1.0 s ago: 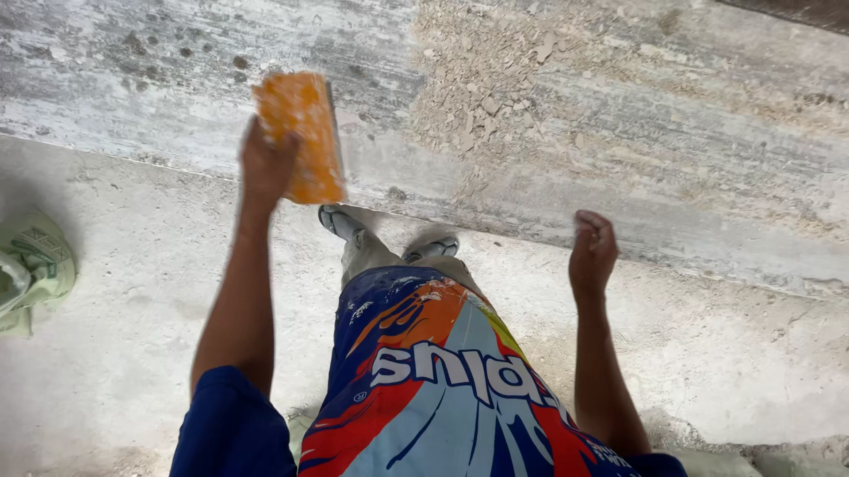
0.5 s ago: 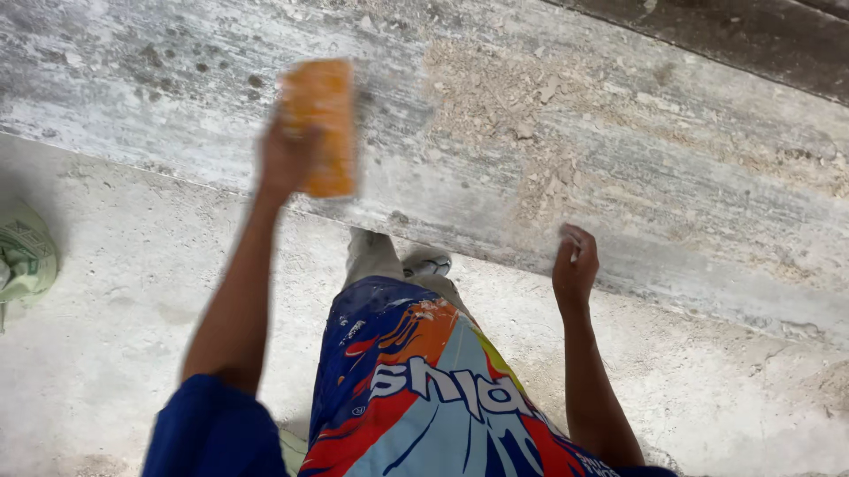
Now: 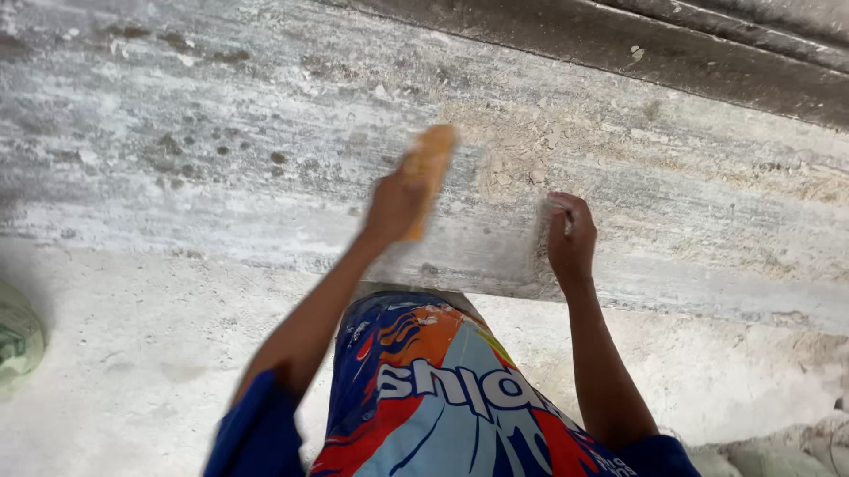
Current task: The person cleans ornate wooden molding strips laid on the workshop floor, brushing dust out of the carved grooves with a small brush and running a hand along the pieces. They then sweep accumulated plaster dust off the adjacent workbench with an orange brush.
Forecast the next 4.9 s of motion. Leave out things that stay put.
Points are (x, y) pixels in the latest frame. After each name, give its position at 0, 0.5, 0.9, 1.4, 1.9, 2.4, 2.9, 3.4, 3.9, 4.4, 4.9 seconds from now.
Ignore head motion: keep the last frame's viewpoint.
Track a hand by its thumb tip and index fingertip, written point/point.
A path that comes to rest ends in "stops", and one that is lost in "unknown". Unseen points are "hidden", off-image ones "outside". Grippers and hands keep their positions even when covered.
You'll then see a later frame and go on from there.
orange plastic scraper: (427, 179) (455, 157) (409, 203) (128, 64) (389, 87) (551, 120) (564, 126) (351, 182) (626, 222) (470, 263) (560, 313)
left hand: (419, 183)/(415, 158) (447, 170)/(442, 141) (410, 208)/(405, 187) (125, 67)/(90, 36) (390, 80)/(375, 58) (535, 128)/(537, 115) (568, 136)/(559, 125) (345, 181)/(339, 173) (637, 221)/(622, 214) (489, 264)/(495, 277) (585, 303)/(591, 316)
right hand: (561, 213)/(553, 200) (539, 225)/(534, 214) (528, 237)/(523, 227) (555, 256)/(551, 248) (582, 221)/(575, 214) (583, 206)/(575, 198) (649, 196)/(639, 187) (690, 225)/(683, 217) (744, 196)/(737, 188) (663, 334)/(665, 320) (652, 439)/(660, 429)

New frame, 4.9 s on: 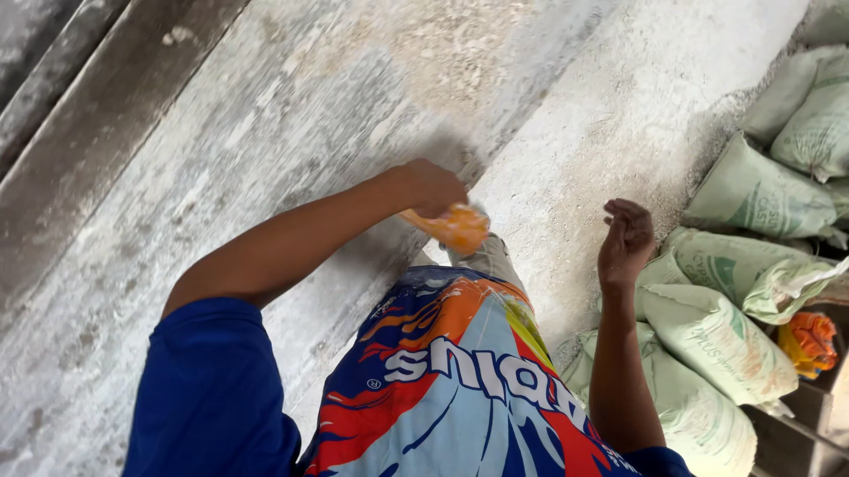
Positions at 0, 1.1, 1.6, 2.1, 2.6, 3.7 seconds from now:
orange plastic scraper: (447, 223) (489, 134) (500, 118) (576, 33) outside outside
left hand: (451, 193)/(471, 191) (488, 149)/(492, 146) (512, 129)/(517, 108) (575, 49)/(580, 38) outside outside
right hand: (620, 215)/(616, 201) outside (759, 26)/(755, 7) (684, 23)/(673, 13) outside outside

